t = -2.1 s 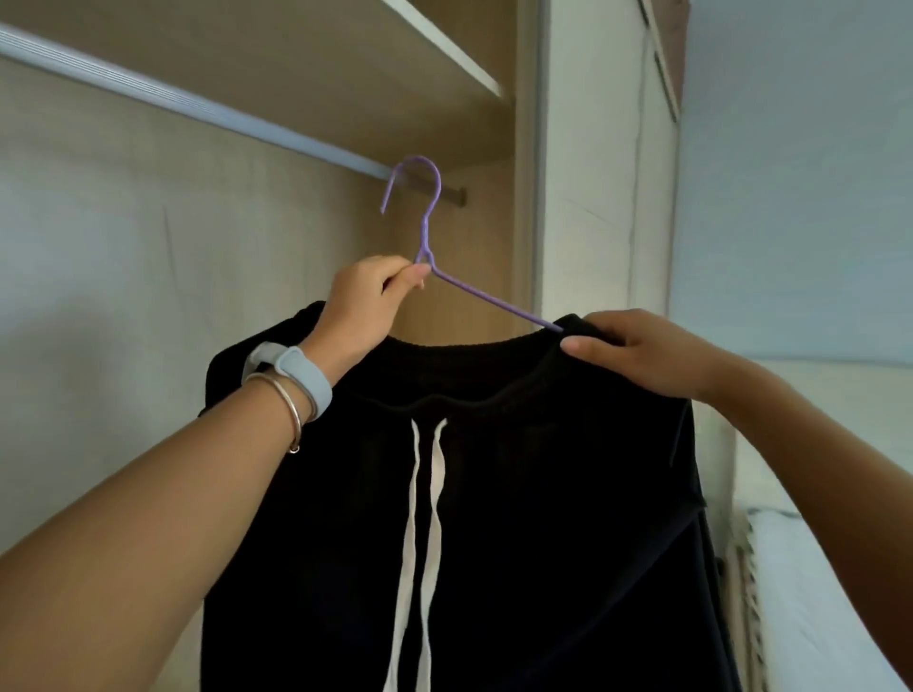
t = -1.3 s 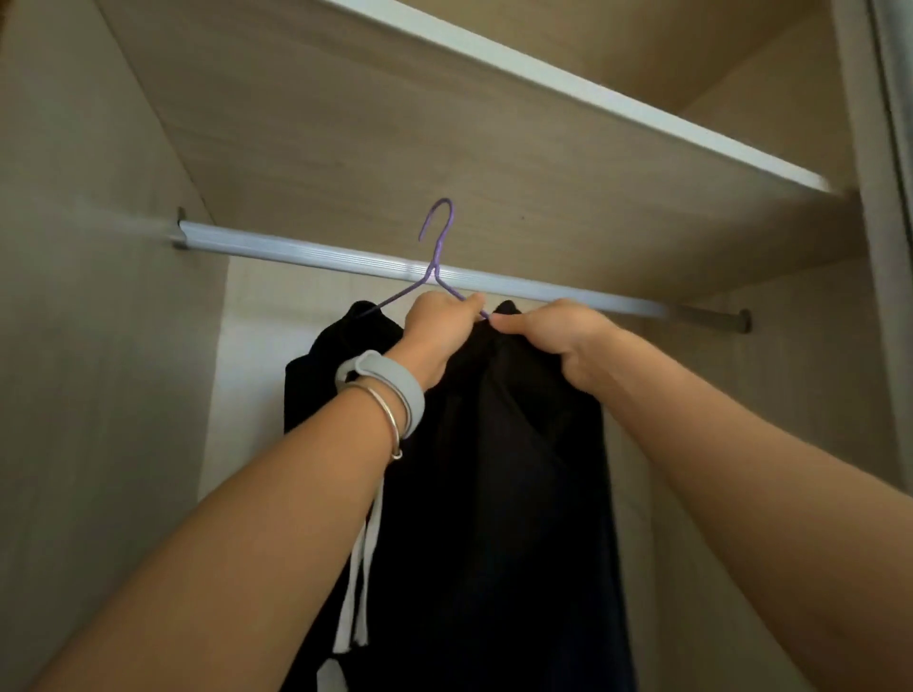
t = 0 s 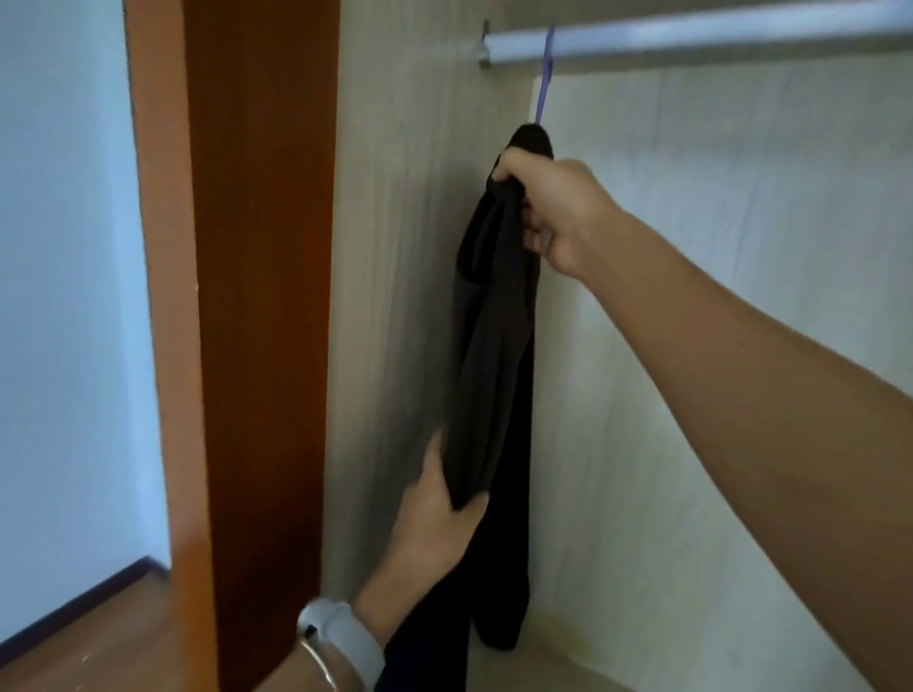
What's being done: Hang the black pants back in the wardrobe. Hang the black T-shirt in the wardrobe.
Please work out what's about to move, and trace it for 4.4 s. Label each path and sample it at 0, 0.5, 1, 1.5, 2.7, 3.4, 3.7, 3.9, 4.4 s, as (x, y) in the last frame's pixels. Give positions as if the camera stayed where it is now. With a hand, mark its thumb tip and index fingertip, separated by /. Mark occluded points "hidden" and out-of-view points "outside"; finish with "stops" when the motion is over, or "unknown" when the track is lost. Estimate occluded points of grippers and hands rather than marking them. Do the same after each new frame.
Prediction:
black pants on purple hanger: (488, 399) (482, 475) (455, 501) stops
left hand: (491, 490)/(452, 425) (441, 545)/(437, 549) outside unknown
right hand: (495, 180)/(498, 182) (509, 274)/(525, 254) outside outside unknown

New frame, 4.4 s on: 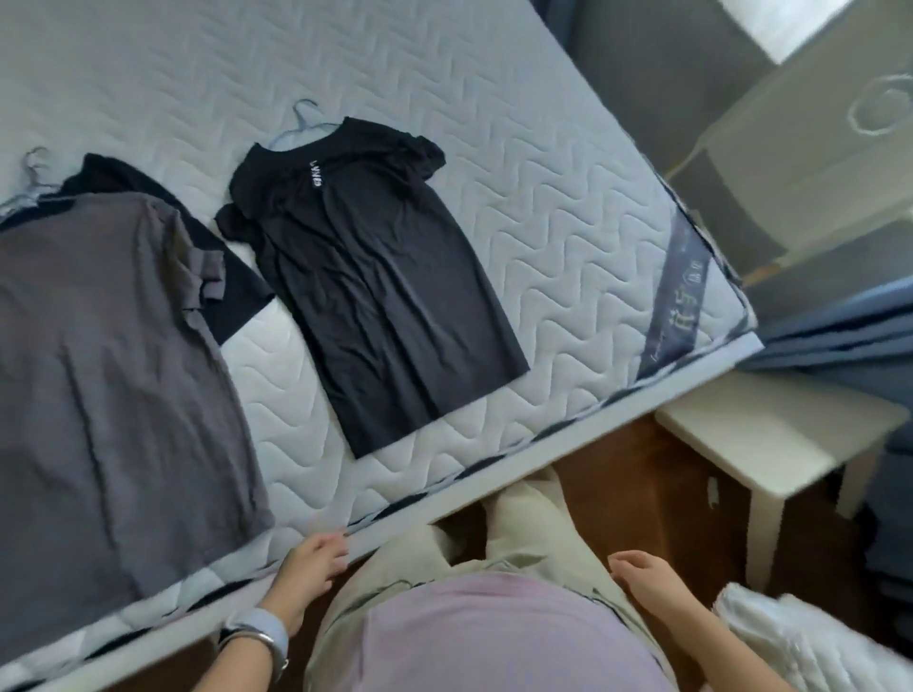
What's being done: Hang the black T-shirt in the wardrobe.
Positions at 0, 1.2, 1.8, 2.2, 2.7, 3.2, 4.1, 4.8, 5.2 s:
black T-shirt on blue hanger: (378, 278) (378, 278) (362, 220) (335, 208) (165, 256) outside hidden hidden hidden
left hand: (339, 539)/(349, 537) (340, 219)/(322, 209) (342, 213)/(326, 203) (286, 82)/(296, 102) outside unknown
right hand: (614, 563)/(605, 566) (352, 134)/(348, 120) (327, 121)/(329, 136) (295, 111)/(285, 125) outside unknown

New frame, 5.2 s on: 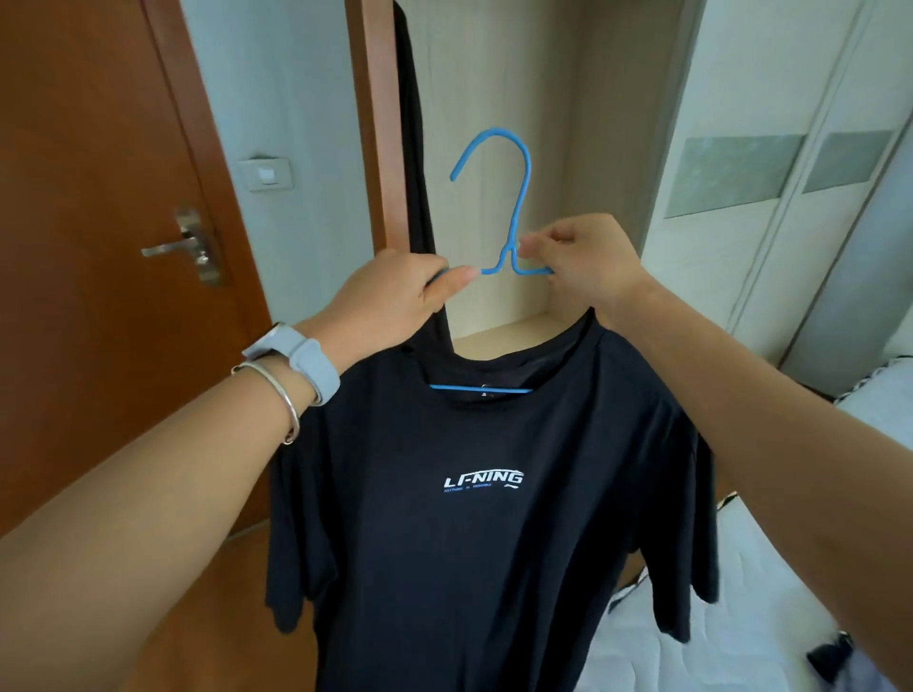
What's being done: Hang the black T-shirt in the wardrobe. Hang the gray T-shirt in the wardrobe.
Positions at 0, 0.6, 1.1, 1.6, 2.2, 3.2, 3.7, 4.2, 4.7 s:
black T-shirt on blue hanger: (478, 521) (496, 370) (552, 298) (564, 201) (572, 119) (555, 156) (533, 208) (533, 208) hidden
left hand: (474, 260)/(430, 302) (525, 206)/(511, 234) (569, 137)/(566, 160) (569, 57)/(566, 79) outside (544, 175)/(550, 175) (482, 403)/(481, 412) (599, 496)/(599, 487) (582, 566)/(582, 554)
right hand: (524, 234)/(515, 255) (577, 200)/(567, 232) (633, 166)/(629, 177) (623, 99)/(626, 116) outside/(601, 20) (584, 147)/(591, 139) (556, 336)/(555, 343) (571, 395)/(574, 389) (492, 441)/(500, 436)

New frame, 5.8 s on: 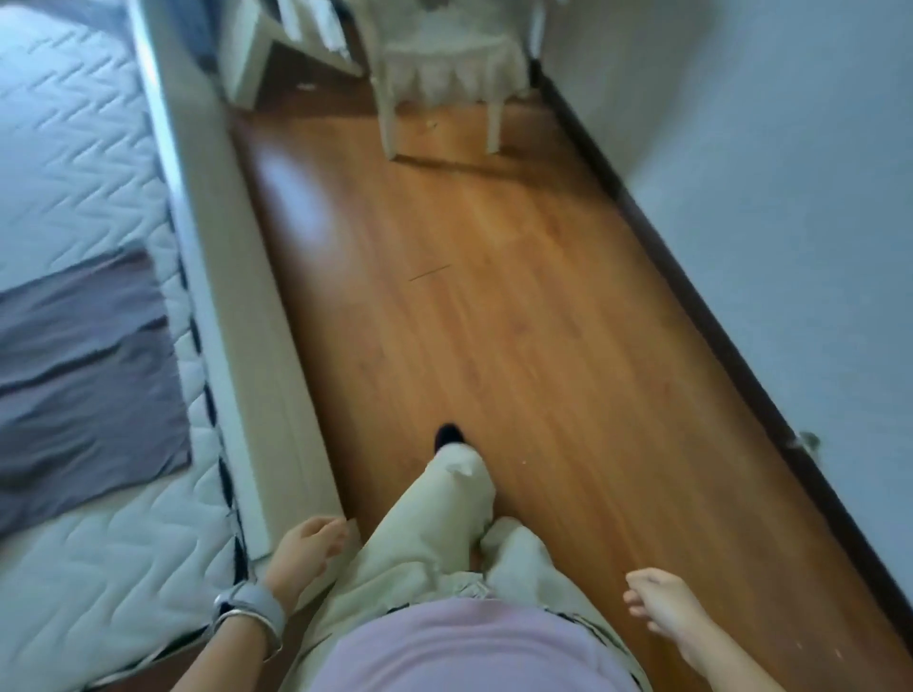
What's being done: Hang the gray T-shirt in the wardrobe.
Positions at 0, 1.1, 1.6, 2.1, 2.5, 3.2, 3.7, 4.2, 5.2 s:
gray T-shirt on blue hanger: (86, 385) (86, 385) (86, 385) (86, 385) (86, 385) outside outside outside outside
left hand: (338, 520)/(347, 523) (241, 266)/(251, 263) (231, 319)/(218, 293) (5, 355)/(19, 355) outside outside outside outside unknown
right hand: (632, 575)/(622, 584) (377, 115)/(380, 123) (218, 149)/(225, 157) (45, 217)/(39, 221) outside outside outside outside unknown

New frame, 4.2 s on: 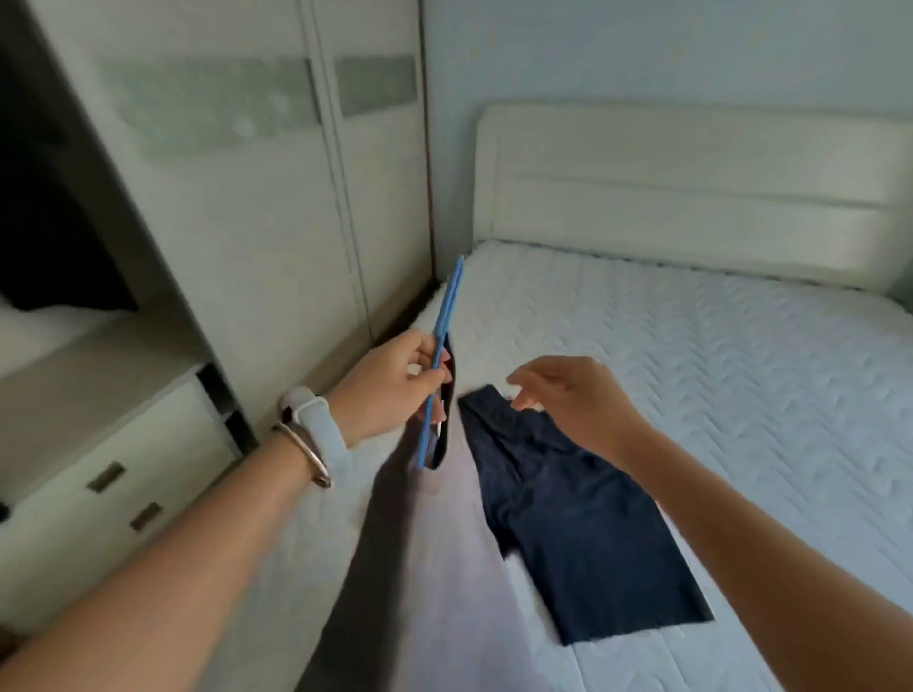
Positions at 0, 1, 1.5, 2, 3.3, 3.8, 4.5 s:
gray T-shirt on blue hanger: (421, 599) outside outside outside outside outside outside

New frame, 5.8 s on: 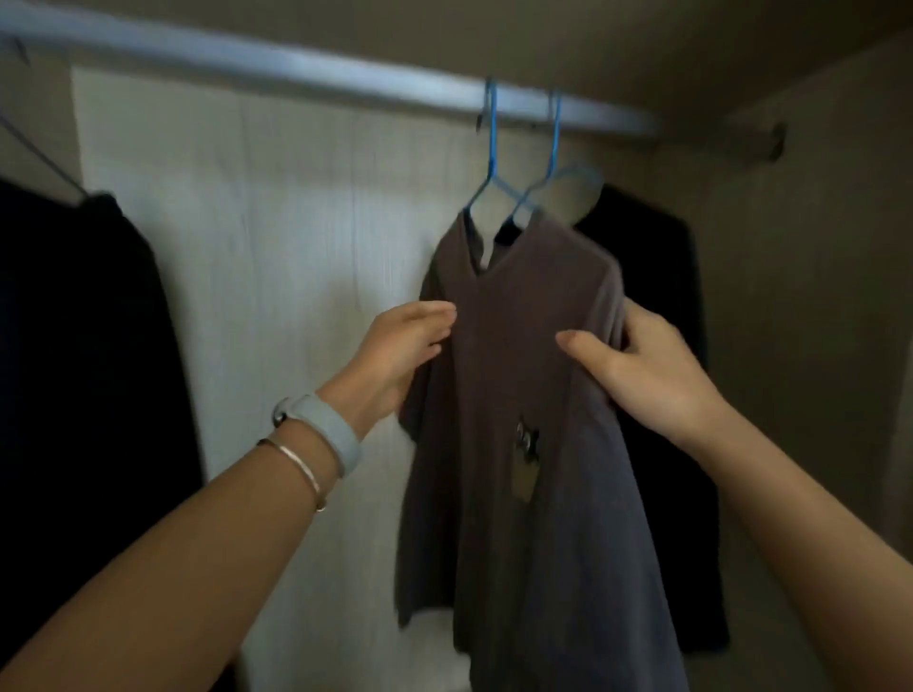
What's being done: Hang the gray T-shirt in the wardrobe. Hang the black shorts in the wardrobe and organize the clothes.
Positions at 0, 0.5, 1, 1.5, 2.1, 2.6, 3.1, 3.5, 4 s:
gray T-shirt on blue hanger: (535, 471) (533, 533) (533, 533) hidden hidden hidden hidden hidden hidden
left hand: (455, 316)/(464, 309) outside unknown
right hand: (559, 324)/(548, 300) outside outside unknown

